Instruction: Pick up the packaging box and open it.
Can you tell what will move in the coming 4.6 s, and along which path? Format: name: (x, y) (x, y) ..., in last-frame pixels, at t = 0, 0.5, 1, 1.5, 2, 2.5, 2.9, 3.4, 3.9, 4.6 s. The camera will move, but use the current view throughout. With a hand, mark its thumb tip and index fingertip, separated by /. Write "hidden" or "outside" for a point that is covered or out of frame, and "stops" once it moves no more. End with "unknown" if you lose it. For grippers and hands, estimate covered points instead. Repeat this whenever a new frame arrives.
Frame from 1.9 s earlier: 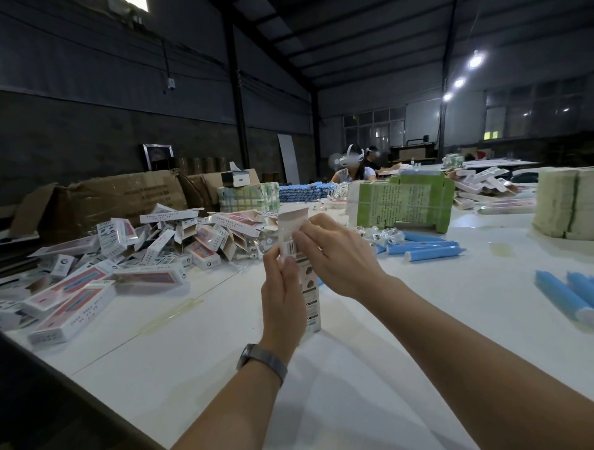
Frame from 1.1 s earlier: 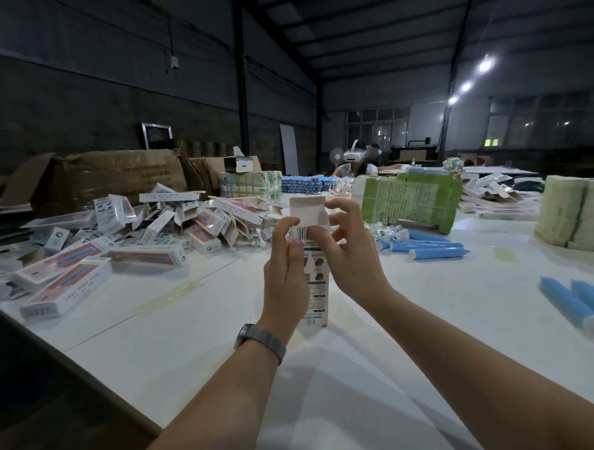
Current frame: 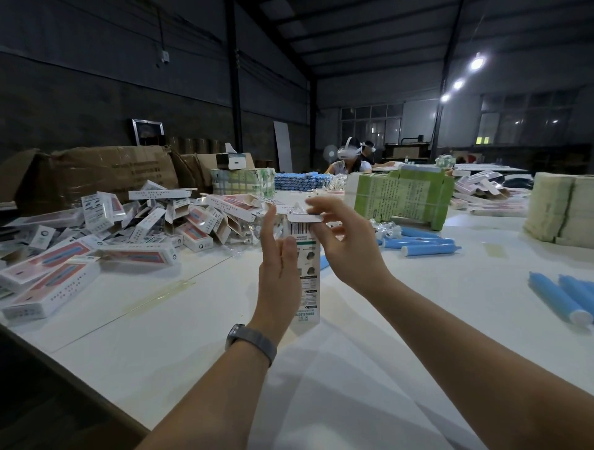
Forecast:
left hand: (291, 233)/(285, 202) (293, 235)/(298, 212) (297, 235)/(299, 216) (296, 235)/(299, 212) (297, 236)/(295, 213) (303, 239)/(296, 210) (302, 237)/(298, 210) (298, 238)/(296, 219) (299, 235)/(296, 220) (301, 236)/(302, 210)
right hand: (314, 222)/(304, 205) (305, 221)/(301, 220) (300, 225)/(295, 221) (300, 224)/(297, 223) (303, 221)/(293, 217) (308, 214)/(297, 211) (306, 214)/(295, 214) (302, 218)/(305, 213) (324, 207)/(311, 203) (322, 208)/(311, 219)

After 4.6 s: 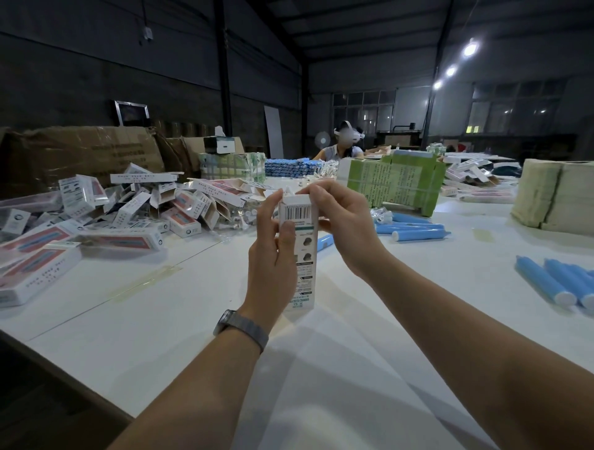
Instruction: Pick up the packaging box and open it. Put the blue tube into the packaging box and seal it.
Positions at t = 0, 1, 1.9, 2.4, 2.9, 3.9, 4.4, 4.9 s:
white and pink toothbrush box: (301, 252) (296, 256) (296, 257) (297, 256) (296, 253) hidden hidden outside
left hand: (290, 218)/(291, 190) (323, 238)/(274, 183) (316, 254)/(284, 196) (317, 252)/(282, 192) (321, 247)/(286, 197) unknown
right hand: (312, 188)/(301, 200) (287, 189)/(293, 198) (291, 190)/(293, 198) (299, 198)/(297, 203) (300, 208)/(298, 203) unknown

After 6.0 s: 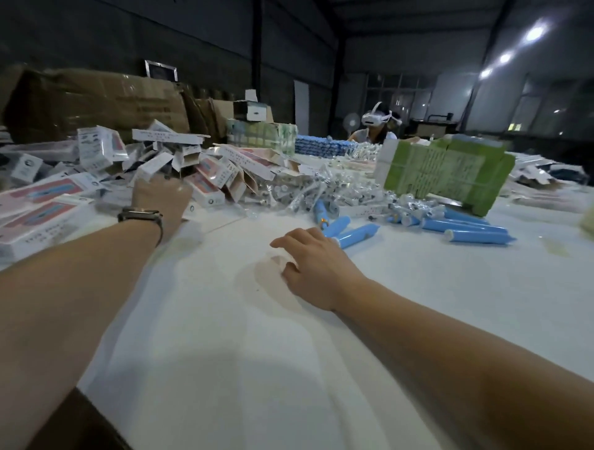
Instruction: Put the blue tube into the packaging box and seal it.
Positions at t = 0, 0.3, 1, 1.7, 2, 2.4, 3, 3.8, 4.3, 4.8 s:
white and pink toothbrush box: (153, 200) (266, 163) (309, 199) (276, 197) (281, 211) (294, 207) (324, 191) (322, 197) (310, 188) (293, 187)
blue tube-shaped toothbrush handle: (355, 237) (355, 237) (355, 237) (352, 236) (351, 236) (350, 227) (418, 104) (368, 121) hidden hidden
left hand: (181, 208)/(183, 186) (270, 155)/(255, 145) (310, 243)/(285, 195) (302, 230)/(276, 204) (300, 205)/(287, 204) (301, 196)/(301, 195) (326, 200)/(318, 195) (324, 206)/(316, 203) (318, 206)/(313, 198) (295, 197)/(287, 192)
right hand: (286, 259)/(271, 238) (285, 249)/(291, 222) (292, 236)/(295, 240) (328, 238)/(332, 237) (351, 248)/(359, 237) (349, 233)/(359, 226) (402, 93)/(398, 108) (359, 120)/(402, 62) (322, 176)/(317, 172) (329, 201)/(312, 190)

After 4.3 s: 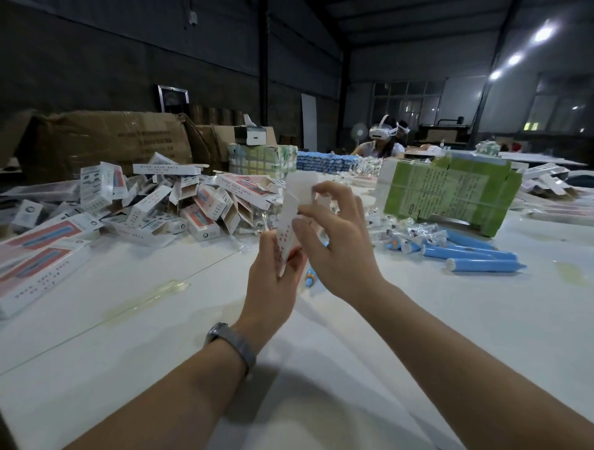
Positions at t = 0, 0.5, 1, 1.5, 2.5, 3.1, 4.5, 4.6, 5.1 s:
white and pink toothbrush box: (291, 232) (275, 229) (275, 226) (293, 227) (299, 243) (295, 265) (289, 270) stops
small wrapped white brush head: hidden hidden (304, 195) (321, 178) hidden hidden hidden hidden hidden
left hand: (301, 249)/(293, 244) (278, 239)/(268, 235) (279, 239)/(270, 232) (295, 245)/(282, 242) (306, 248)/(300, 236) (284, 232)/(275, 197) (277, 222)/(276, 198) (275, 223)/(271, 196) (281, 227)/(271, 192)
right hand: (300, 223)/(297, 217) (320, 233)/(305, 221) (317, 210)/(308, 193) (310, 189)/(323, 160) (309, 199)/(313, 175) (293, 209)/(304, 184) (287, 213)/(285, 206) (284, 214)/(291, 188) (288, 216)/(287, 197)

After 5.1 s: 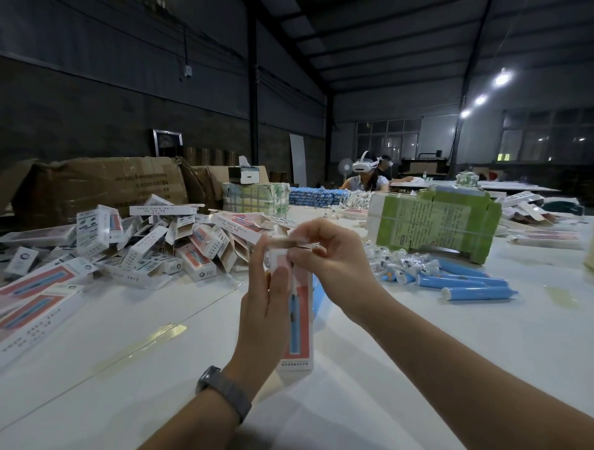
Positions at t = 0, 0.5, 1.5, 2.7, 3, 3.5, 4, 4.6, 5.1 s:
left hand: (282, 266)/(271, 232) (282, 268)/(280, 241) (287, 270)/(284, 236) (289, 278)/(279, 246) (288, 270)/(284, 246) (286, 273)/(285, 248) (288, 270)/(283, 246) (292, 272)/(289, 251) (292, 273)/(288, 250)
right hand: (288, 254)/(287, 237) (283, 246)/(294, 256) (281, 246)/(275, 250) (282, 242)/(274, 245) (281, 241)/(275, 246) (281, 242)/(273, 247) (279, 245)/(281, 250) (300, 243)/(283, 233) (301, 248)/(289, 242)

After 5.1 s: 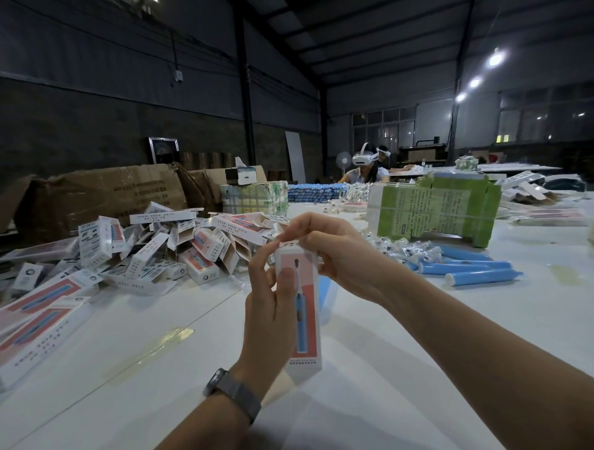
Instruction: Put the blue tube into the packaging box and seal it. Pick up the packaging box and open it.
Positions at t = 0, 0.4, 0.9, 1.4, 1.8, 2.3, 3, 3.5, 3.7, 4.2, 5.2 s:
white and pink toothbrush box: (301, 306) (298, 301) (349, 317) (593, 389) outside hidden hidden hidden hidden hidden hidden
white and pink toothbrush box: (200, 265) (200, 265) (200, 265) (200, 265) (200, 265) (200, 265) (200, 265) (194, 263) (203, 268) (260, 292) (268, 267)
left hand: (291, 269)/(286, 246) (288, 264)/(282, 247) (301, 284)/(281, 239) unknown
right hand: (300, 244)/(287, 238) (294, 227)/(298, 237) (292, 262)/(294, 244) unknown

